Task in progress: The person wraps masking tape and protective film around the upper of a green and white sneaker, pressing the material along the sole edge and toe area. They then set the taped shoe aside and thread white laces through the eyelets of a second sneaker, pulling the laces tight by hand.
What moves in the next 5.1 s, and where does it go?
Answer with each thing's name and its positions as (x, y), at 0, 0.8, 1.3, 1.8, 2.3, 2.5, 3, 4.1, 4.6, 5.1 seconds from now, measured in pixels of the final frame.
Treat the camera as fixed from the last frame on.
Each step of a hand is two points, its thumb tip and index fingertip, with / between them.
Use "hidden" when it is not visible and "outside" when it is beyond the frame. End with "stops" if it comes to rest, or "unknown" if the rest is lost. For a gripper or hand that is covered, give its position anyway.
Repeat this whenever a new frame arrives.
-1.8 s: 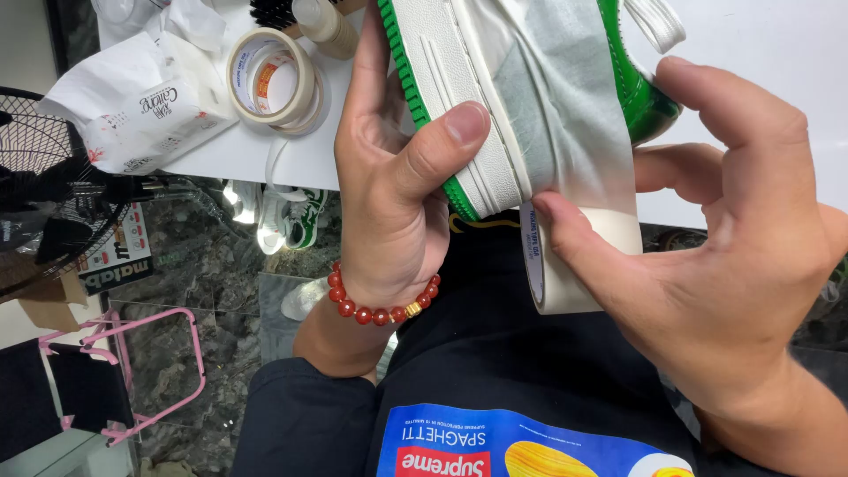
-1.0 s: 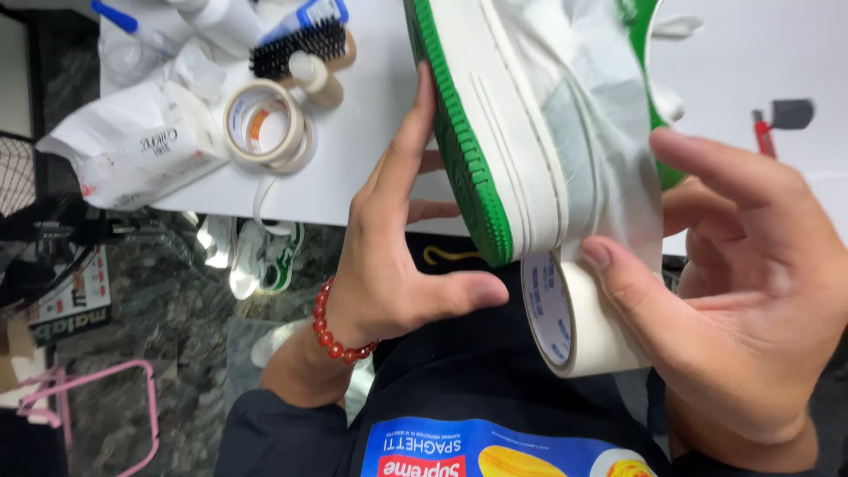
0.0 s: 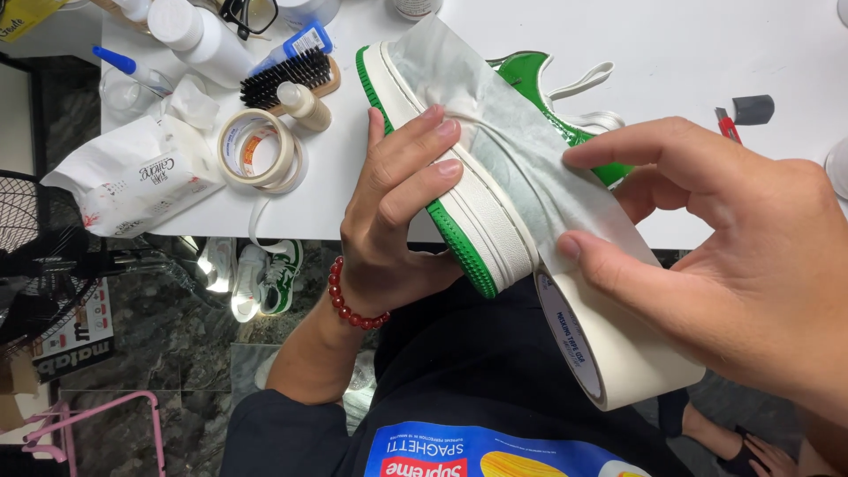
green and white sneaker: (488, 148) (469, 146) (457, 141) (440, 138) (472, 173) (481, 175) (489, 185) (483, 173) (469, 176) (452, 183)
wide masking tape roll: (616, 337) (611, 334) (594, 333) (614, 352) (602, 340) (601, 352) (607, 358) (578, 330) (578, 322) (571, 336)
left hand: (514, 247)/(451, 173) (503, 249)/(436, 195) (492, 236)/(421, 193) (485, 229)/(422, 204) (494, 261)/(413, 199) (499, 271)/(423, 196) (503, 278)/(426, 189) (501, 242)/(407, 178) (493, 263)/(448, 217) (471, 269)/(465, 281)
right hand: (570, 243)/(581, 158) (555, 270)/(593, 127) (553, 270)/(560, 122) (565, 273)/(557, 131) (548, 287)/(556, 226) (561, 306)/(546, 265) (565, 306)/(523, 273) (579, 287)/(520, 261) (571, 282)/(526, 268) (552, 294)/(508, 295)

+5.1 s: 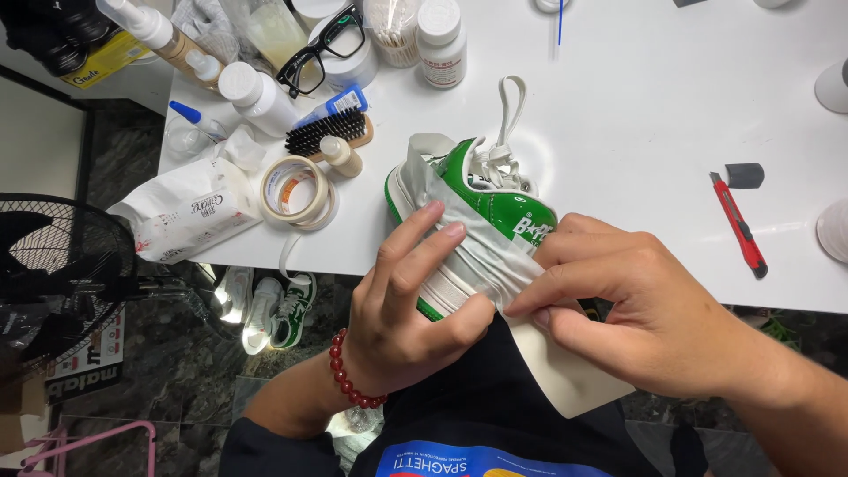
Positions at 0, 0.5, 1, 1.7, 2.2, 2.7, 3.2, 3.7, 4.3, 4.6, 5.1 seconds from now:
green and white sneaker: (470, 223) (463, 231) (457, 255) (455, 186) (465, 190) (465, 190) (465, 190) (465, 190) (465, 190) (465, 190) (467, 202)
wide masking tape roll: (570, 355) (567, 345) (583, 347) (605, 236) (612, 244) (610, 239) (628, 211) (635, 207) (646, 163) (656, 170) (723, 145)
red utility knife: (738, 225) (738, 225) (738, 225) (738, 225) (738, 225) (782, 292) (622, 282) (618, 264) (654, 259) (707, 236) (704, 240)
left hand: (485, 292)/(481, 298) (507, 340)/(465, 292) (501, 364)/(518, 271) (557, 283)/(566, 263) (592, 296)/(656, 220) (622, 220)/(624, 218) (634, 253)/(646, 185) (667, 256)/(640, 229) (686, 216)/(669, 199) (680, 232)/(669, 195) (594, 293)/(650, 216)
right hand: (554, 317)/(517, 316) (557, 312)/(532, 318) (555, 341)/(549, 316) (604, 270)/(603, 251) (740, 264)/(799, 242) (772, 301)/(787, 282) (631, 295)/(644, 281) (634, 278)/(648, 255) (677, 275)/(690, 261) (699, 247)/(754, 214) (714, 186)/(743, 180)

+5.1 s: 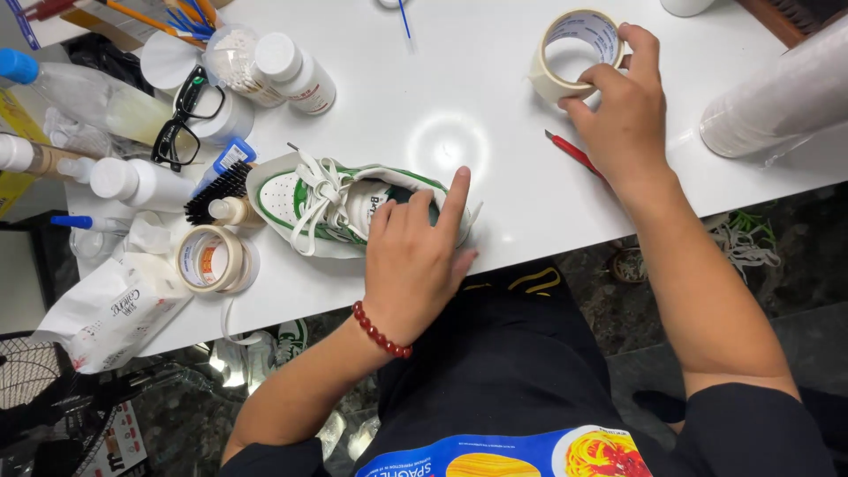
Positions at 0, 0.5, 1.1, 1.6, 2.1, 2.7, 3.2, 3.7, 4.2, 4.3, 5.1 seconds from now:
green and white sneaker: (355, 207) (373, 181) (408, 197) (409, 215) (409, 215) (409, 216) (412, 227) (423, 228) (432, 217) (431, 215) (436, 150)
wide masking tape roll: (578, 57) (560, 52) stops
left hand: (468, 255)/(465, 170) (362, 237)/(273, 168) (388, 306)/(359, 272) (375, 313)/(350, 310) (381, 312)/(355, 310) (389, 327)/(359, 323) (405, 330)/(346, 296) (425, 366)/(372, 317) (427, 351)/(374, 320) (425, 351)/(372, 310) (434, 333)/(365, 287)
right hand: (563, 104)/(584, 89) (445, 273)/(471, 136) (388, 284)/(412, 197) (386, 294)/(402, 232) (388, 294)/(401, 234) (390, 292)/(403, 238) (410, 292)/(416, 260) (420, 290)/(436, 275) (426, 293)/(454, 262) (420, 294)/(457, 256) (461, 245)/(457, 190)

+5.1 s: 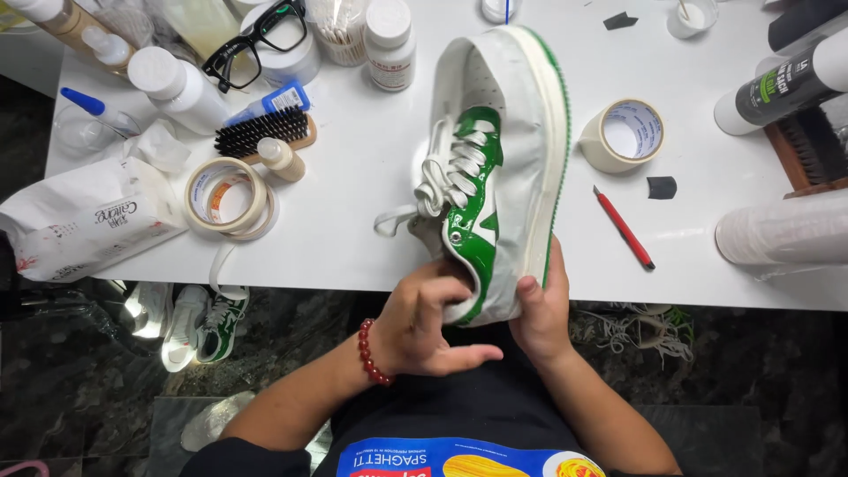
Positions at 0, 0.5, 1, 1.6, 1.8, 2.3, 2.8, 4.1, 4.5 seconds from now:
green and white sneaker: (501, 179) (531, 161) (531, 206) (479, 296) (484, 306) (504, 326) (509, 336) (499, 346) (494, 336)
left hand: (501, 353)/(461, 290) (486, 246)/(412, 199) (375, 293)/(353, 248) (416, 255)/(428, 188) (415, 268)/(441, 201) (446, 282)/(469, 213) (451, 294)/(479, 223) (479, 303)/(489, 218) (477, 288)/(487, 214)
right hand: (535, 277)/(519, 223) (480, 297)/(531, 239) (612, 233)/(520, 197) (579, 286)/(540, 185) (582, 307)/(541, 202) (641, 336)/(582, 197) (624, 316)/(539, 199) (606, 333)/(518, 247) (548, 294)/(515, 252)

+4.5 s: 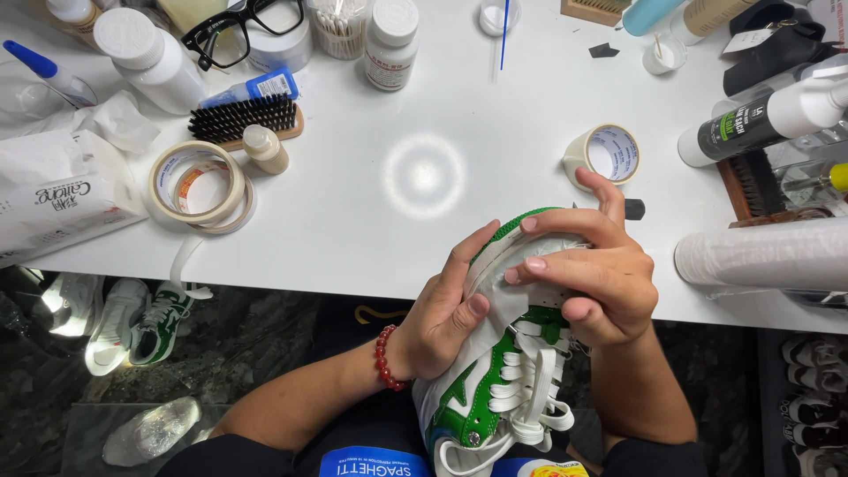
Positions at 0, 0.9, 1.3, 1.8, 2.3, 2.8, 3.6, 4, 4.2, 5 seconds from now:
green and white sneaker: (501, 351) (521, 349) (519, 353) (524, 360) (521, 358) (500, 297) (500, 280) (493, 250) (488, 252) (478, 220)
left hand: (484, 300)/(492, 223) (487, 301)/(513, 231) (507, 294)/(536, 241) (522, 307)/(534, 234) (521, 315)/(521, 219) (463, 275)/(506, 250) (464, 275)/(465, 200) (460, 239)/(442, 176) (453, 231)/(428, 174) (481, 285)/(423, 155)
right hand: (572, 313)/(530, 266) (603, 281)/(578, 233) (564, 271)/(549, 247) (574, 276)/(551, 216) (585, 344)/(519, 276) (602, 274)/(566, 202) (539, 209)/(567, 155) (497, 232)/(535, 141) (503, 223)/(530, 140) (480, 270)/(523, 192)

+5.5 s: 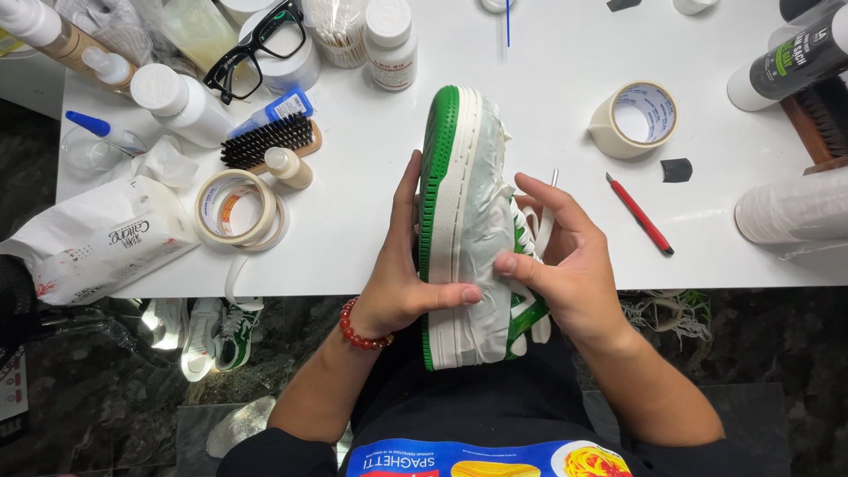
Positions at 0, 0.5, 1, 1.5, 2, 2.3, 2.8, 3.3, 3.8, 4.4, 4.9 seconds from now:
green and white sneaker: (480, 232) (474, 252) (401, 187) (400, 193) (412, 204) (430, 215) (463, 221) (483, 242) (479, 236) (471, 229) (478, 238)
left hand: (477, 294)/(414, 156) (473, 301)/(447, 172) (368, 184)/(413, 145) (377, 241)/(423, 176) (404, 234)/(454, 174) (387, 229)/(456, 173) (385, 267)/(410, 173) (468, 243)/(453, 167) (474, 187)/(439, 125) (452, 199)/(452, 146) (451, 206)/(454, 149)
right hand: (498, 261)/(516, 180) (493, 234)/(532, 153) (599, 258)/(632, 168) (504, 289)/(552, 197) (459, 397)/(584, 255) (580, 426)/(558, 250) (544, 377)/(521, 243) (565, 190)/(510, 137) (492, 137)/(455, 134) (507, 146)/(458, 136) (512, 139)/(483, 128)

